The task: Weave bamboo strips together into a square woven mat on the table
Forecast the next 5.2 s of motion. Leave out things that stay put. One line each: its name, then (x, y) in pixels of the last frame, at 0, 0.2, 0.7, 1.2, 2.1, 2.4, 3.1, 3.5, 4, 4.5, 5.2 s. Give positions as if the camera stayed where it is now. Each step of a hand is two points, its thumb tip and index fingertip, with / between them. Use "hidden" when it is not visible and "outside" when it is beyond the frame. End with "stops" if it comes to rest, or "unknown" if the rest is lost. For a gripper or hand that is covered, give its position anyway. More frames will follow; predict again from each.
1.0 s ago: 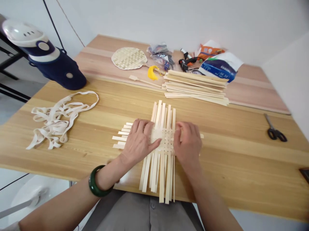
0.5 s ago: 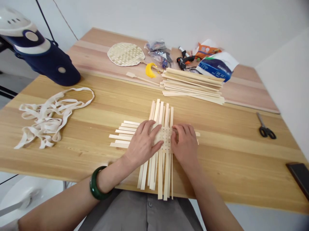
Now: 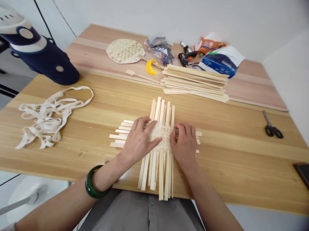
partly woven bamboo strip mat: (159, 138) (159, 138) (159, 137) (159, 137) (158, 141) (159, 142) (159, 147) stops
left hand: (160, 137)/(157, 122) (161, 137)/(158, 122) (160, 138)/(160, 125) (163, 137)/(159, 126) (165, 145)/(168, 134) (165, 152)/(168, 139) (162, 157)/(166, 143) (162, 159)/(167, 144) (162, 160)/(167, 146) (161, 159)/(166, 147) (161, 160)/(165, 149)
right hand: (175, 131)/(173, 128) (175, 131)/(174, 126) (168, 132)/(163, 124) (169, 132)/(163, 126) (181, 129)/(178, 128) (176, 132)/(176, 134) (177, 135)/(176, 142) (178, 138)/(178, 143) (175, 141)/(177, 144) (168, 138)/(167, 137) (168, 138)/(167, 139)

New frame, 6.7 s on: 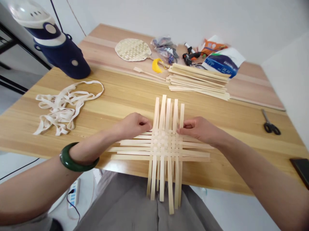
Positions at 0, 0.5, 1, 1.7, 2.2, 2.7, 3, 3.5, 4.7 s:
partly woven bamboo strip mat: (165, 142) (166, 142) (165, 136) (164, 128) (163, 128) (163, 127) (163, 127) (163, 127) (165, 130)
left hand: (153, 127)/(141, 130) (159, 129)/(148, 130) (159, 123)/(146, 125) (162, 130)/(162, 117) (165, 132)/(162, 117) (165, 130)/(163, 116) (165, 129)/(163, 117) (167, 129)/(163, 118) (162, 130)/(166, 124)
right hand: (177, 132)/(184, 136) (175, 129)/(178, 133) (186, 124)/(187, 129) (174, 124)/(173, 118) (169, 125)/(167, 118) (170, 124)/(167, 118) (170, 124)/(167, 118) (171, 124)/(167, 118) (178, 124)/(172, 120)

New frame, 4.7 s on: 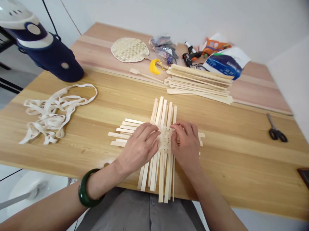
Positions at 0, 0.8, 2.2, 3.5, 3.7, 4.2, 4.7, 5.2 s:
left hand: (157, 139)/(162, 133) (158, 143)/(158, 130) (158, 143)/(158, 131) (157, 143)/(155, 127) (159, 144)/(158, 126) (160, 145)/(159, 126) (167, 148)/(172, 121) (165, 155)/(169, 126)
right hand: (176, 132)/(169, 127) (167, 125)/(168, 129) (166, 124)/(167, 127) (182, 134)/(177, 128) (181, 136)/(176, 129) (176, 140)/(174, 129) (194, 138)/(192, 128) (185, 146)/(185, 130)

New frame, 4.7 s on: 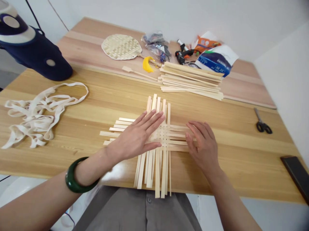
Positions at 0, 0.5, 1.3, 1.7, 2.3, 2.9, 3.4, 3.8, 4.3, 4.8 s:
left hand: (161, 145)/(166, 118) (160, 152)/(163, 123) (145, 134)/(149, 120) (151, 139)/(150, 121) (157, 138)/(149, 123) (157, 137)/(150, 123) (154, 133)/(150, 124) (148, 132)/(149, 123) (141, 133)/(146, 127) (142, 134)/(146, 128)
right hand: (188, 134)/(186, 124) (179, 142)/(179, 126) (179, 137)/(178, 125) (161, 131)/(160, 123) (160, 131)/(159, 124) (160, 132)/(159, 124) (159, 132)/(158, 125) (170, 131)/(167, 125) (172, 127)/(170, 126) (166, 125)/(166, 130)

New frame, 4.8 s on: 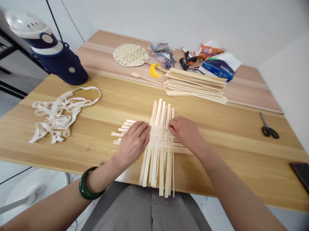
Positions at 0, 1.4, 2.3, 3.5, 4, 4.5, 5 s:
right hand: (171, 127)/(171, 131) (172, 125)/(172, 129) (174, 127)/(166, 124) (179, 131)/(170, 126) (184, 132)/(176, 126) (164, 140)/(167, 126) (161, 136)/(164, 127)

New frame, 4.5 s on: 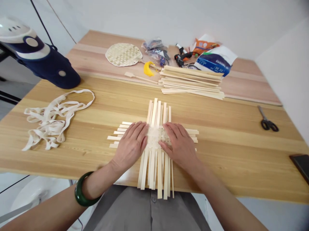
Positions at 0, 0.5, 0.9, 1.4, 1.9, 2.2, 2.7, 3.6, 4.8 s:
left hand: (147, 136)/(150, 126) (148, 136)/(149, 126) (147, 136)/(150, 126) (147, 136)/(151, 127) (146, 138)/(153, 128) (146, 138)/(153, 128) (146, 138)/(154, 128) (149, 142)/(151, 121) (134, 145)/(138, 126)
right hand: (160, 140)/(163, 126) (158, 135)/(161, 126) (164, 135)/(162, 127) (164, 135)/(161, 126) (167, 138)/(159, 130) (165, 137)/(157, 132) (174, 137)/(164, 129) (188, 141)/(190, 127) (196, 153)/(194, 157)

